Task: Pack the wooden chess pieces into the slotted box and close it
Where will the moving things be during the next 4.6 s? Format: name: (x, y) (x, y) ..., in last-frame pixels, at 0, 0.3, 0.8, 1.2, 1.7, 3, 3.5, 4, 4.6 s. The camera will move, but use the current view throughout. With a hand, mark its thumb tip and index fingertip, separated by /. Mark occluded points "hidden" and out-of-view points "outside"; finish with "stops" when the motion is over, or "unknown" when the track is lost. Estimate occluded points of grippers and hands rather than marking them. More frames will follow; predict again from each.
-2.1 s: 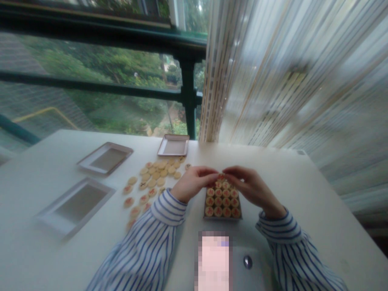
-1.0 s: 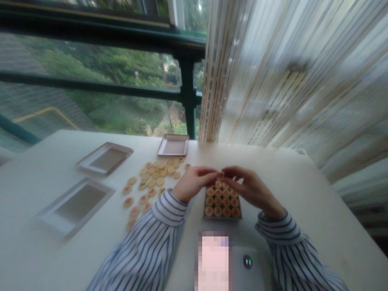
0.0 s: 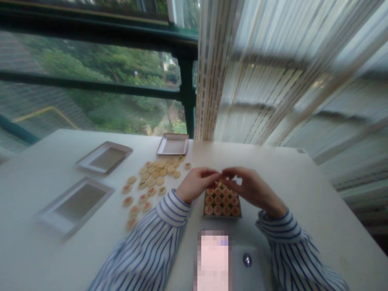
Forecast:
round wooden chess piece: (221, 176) (222, 177) (229, 178) (232, 182) stops
left hand: (222, 177)/(222, 177) (222, 178)/(223, 178) (212, 173)/(212, 170) (209, 174)/(210, 172) (209, 177)/(208, 175) (209, 179)/(209, 180) stops
right hand: (225, 182)/(221, 177) (225, 184)/(222, 179) (232, 182)/(228, 179) (235, 183)/(232, 182) (235, 184)/(234, 184) stops

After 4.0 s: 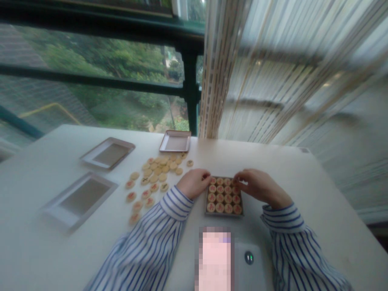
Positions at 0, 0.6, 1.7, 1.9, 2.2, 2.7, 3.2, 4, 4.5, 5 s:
right hand: (237, 183)/(236, 183) (239, 184)/(236, 184) (239, 184)/(236, 184) (240, 185)/(236, 185) (240, 185)/(236, 184) (238, 183)/(236, 183) (234, 184)/(229, 184) (239, 190)/(239, 189) stops

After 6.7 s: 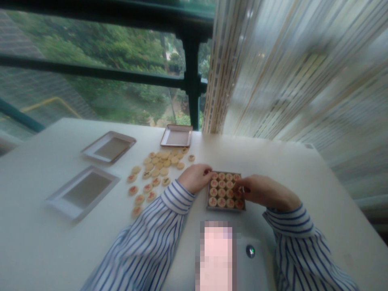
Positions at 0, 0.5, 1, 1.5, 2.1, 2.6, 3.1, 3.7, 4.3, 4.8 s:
left hand: (214, 174)/(213, 174) (213, 173)/(212, 170) (203, 179)/(204, 172) (204, 195)/(207, 186) (205, 198)/(212, 189) (206, 198)/(212, 189) (206, 198)/(212, 189) (206, 198)/(211, 189) (197, 187)/(199, 178) (169, 153)/(171, 146)
right hand: (241, 194)/(235, 193) (243, 184)/(238, 181) (252, 182)/(247, 177) (250, 194)/(245, 186) (246, 197)/(239, 188) (246, 198)/(239, 188) (245, 198)/(239, 189) (245, 197)/(240, 188) (253, 190)/(250, 181) (234, 168)/(229, 164)

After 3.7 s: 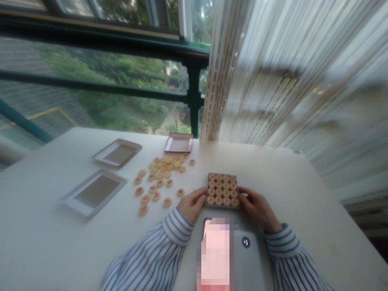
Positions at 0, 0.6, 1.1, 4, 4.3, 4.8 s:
square box lid with calligraphy: (179, 143) (179, 143) (179, 143) (190, 138) (198, 139) (209, 145)
left hand: (205, 197)/(210, 190) (198, 186)/(199, 179) (174, 157)/(175, 151) unknown
right hand: (240, 196)/(236, 189) (247, 188)/(244, 181) (229, 169)/(225, 165) (205, 145)/(203, 148) (214, 148)/(212, 148) (225, 154)/(222, 153)

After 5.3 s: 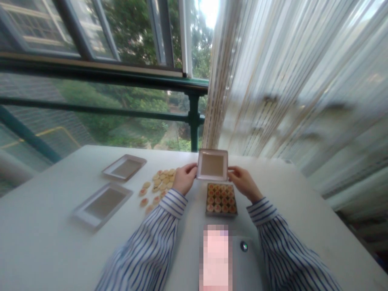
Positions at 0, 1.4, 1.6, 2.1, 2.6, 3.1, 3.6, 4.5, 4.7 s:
square box lid with calligraphy: (213, 165) (219, 169) (219, 170) (220, 167) (214, 166) (216, 165) (216, 163) (220, 163) (221, 164)
left hand: (198, 169)/(198, 165) (207, 168)/(206, 163) (208, 169)/(206, 164) (204, 165)/(204, 163) (197, 159)/(201, 164) (201, 162)/(204, 164) (203, 165)/(203, 161) (205, 168)/(204, 157) (207, 173)/(203, 155)
right hand: (228, 174)/(226, 169) (233, 174)/(230, 168) (235, 172)/(231, 168) (234, 173)/(231, 167) (232, 176)/(228, 168) (232, 176)/(227, 169) (234, 176)/(228, 169) (233, 171)/(237, 156) (234, 172)/(238, 156)

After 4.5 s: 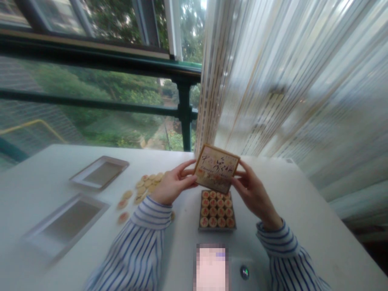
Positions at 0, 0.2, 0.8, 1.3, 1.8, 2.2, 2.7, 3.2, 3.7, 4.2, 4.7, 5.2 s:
square box lid with calligraphy: (216, 169) (218, 171) (215, 176) (216, 178) (221, 184) (226, 185) (227, 188) (223, 195) (221, 198) (219, 200) (219, 202) (219, 203)
left hand: (198, 177)/(197, 161) (201, 183)/(196, 158) (208, 198)/(192, 156) (206, 204)/(194, 158) (208, 203)/(202, 163) (213, 204)/(209, 166) (215, 211)/(213, 182) (208, 218)/(207, 197) (207, 221)/(206, 200) (207, 222)/(206, 202) stops
right hand: (232, 180)/(238, 160) (235, 181)/(238, 160) (236, 182)/(235, 163) (237, 185)/(235, 167) (236, 210)/(243, 181) (241, 214)/(242, 193) unknown

